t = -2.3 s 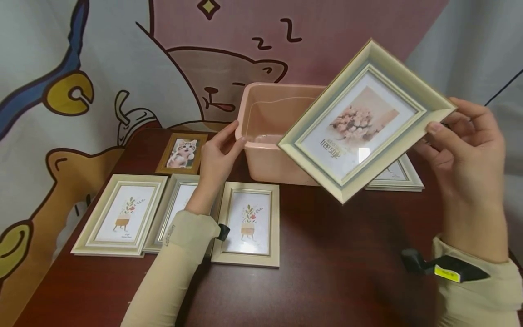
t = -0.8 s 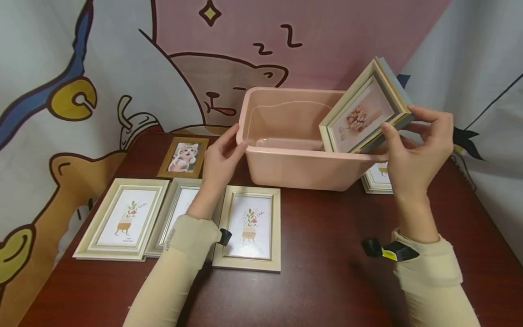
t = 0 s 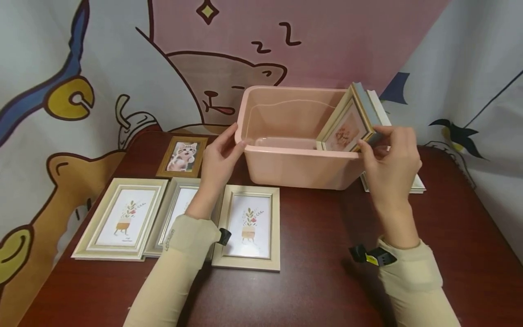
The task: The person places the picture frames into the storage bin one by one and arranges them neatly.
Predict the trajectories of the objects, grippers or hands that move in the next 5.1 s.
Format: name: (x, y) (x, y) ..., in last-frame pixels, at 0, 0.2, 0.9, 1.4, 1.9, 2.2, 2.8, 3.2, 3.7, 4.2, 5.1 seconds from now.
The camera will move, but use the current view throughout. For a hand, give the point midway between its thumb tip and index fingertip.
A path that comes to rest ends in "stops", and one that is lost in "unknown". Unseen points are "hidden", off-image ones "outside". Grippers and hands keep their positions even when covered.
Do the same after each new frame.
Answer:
right hand: (377, 132) (373, 135) (370, 133) (372, 132) (373, 145) (349, 158) (312, 180) (289, 196) (285, 203) stops

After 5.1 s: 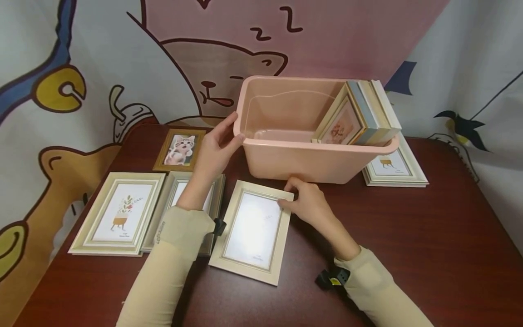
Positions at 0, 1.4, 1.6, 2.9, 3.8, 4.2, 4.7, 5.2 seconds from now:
plain cream frame with plant picture: (254, 230) (316, 198) (323, 181) (347, 78) (338, 118) (335, 125) stops
right hand: (288, 198) (382, 159) (398, 143) (413, 63) (370, 112) (360, 122) (357, 123) (370, 126)

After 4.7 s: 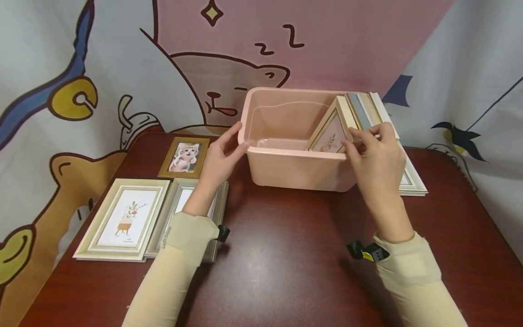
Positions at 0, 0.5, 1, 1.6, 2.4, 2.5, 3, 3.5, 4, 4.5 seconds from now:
silver-gray frame with plant picture: (181, 211) (181, 211) (181, 211) (181, 211) (181, 211) (181, 211) (181, 211) (193, 220) (202, 229) (206, 236)
left hand: (249, 133) (250, 133) (250, 132) (250, 132) (230, 139) (223, 142) (193, 160) (186, 175) (195, 193) (199, 200)
right hand: (356, 133) (369, 136) (396, 141) (394, 146) stops

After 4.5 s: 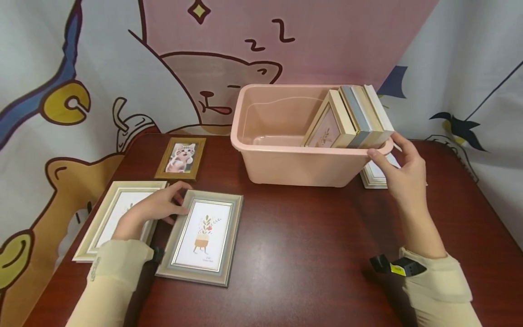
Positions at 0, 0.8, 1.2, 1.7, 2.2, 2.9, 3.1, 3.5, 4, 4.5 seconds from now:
silver-gray frame with plant picture: (203, 235) (209, 215) (206, 189) (206, 161) (241, 82) (290, 103) (299, 113) (315, 118) (321, 122) (326, 124)
left hand: (196, 200) (180, 174) (166, 152) (172, 107) (181, 29) (268, 64) (282, 78) (307, 85) (324, 99) (329, 112)

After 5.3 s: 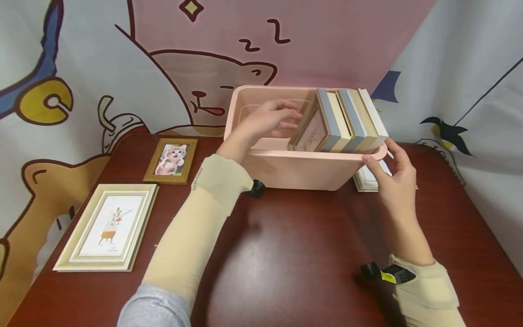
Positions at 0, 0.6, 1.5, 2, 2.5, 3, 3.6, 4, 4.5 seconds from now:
ridged cream frame with plant picture: (111, 226) (111, 226) (111, 226) (111, 226) (116, 232) (115, 236) (117, 214) hidden hidden
left hand: (303, 109) (246, 89) (115, 135) (104, 168) (107, 192) (92, 188) (62, 156) (40, 116) unknown

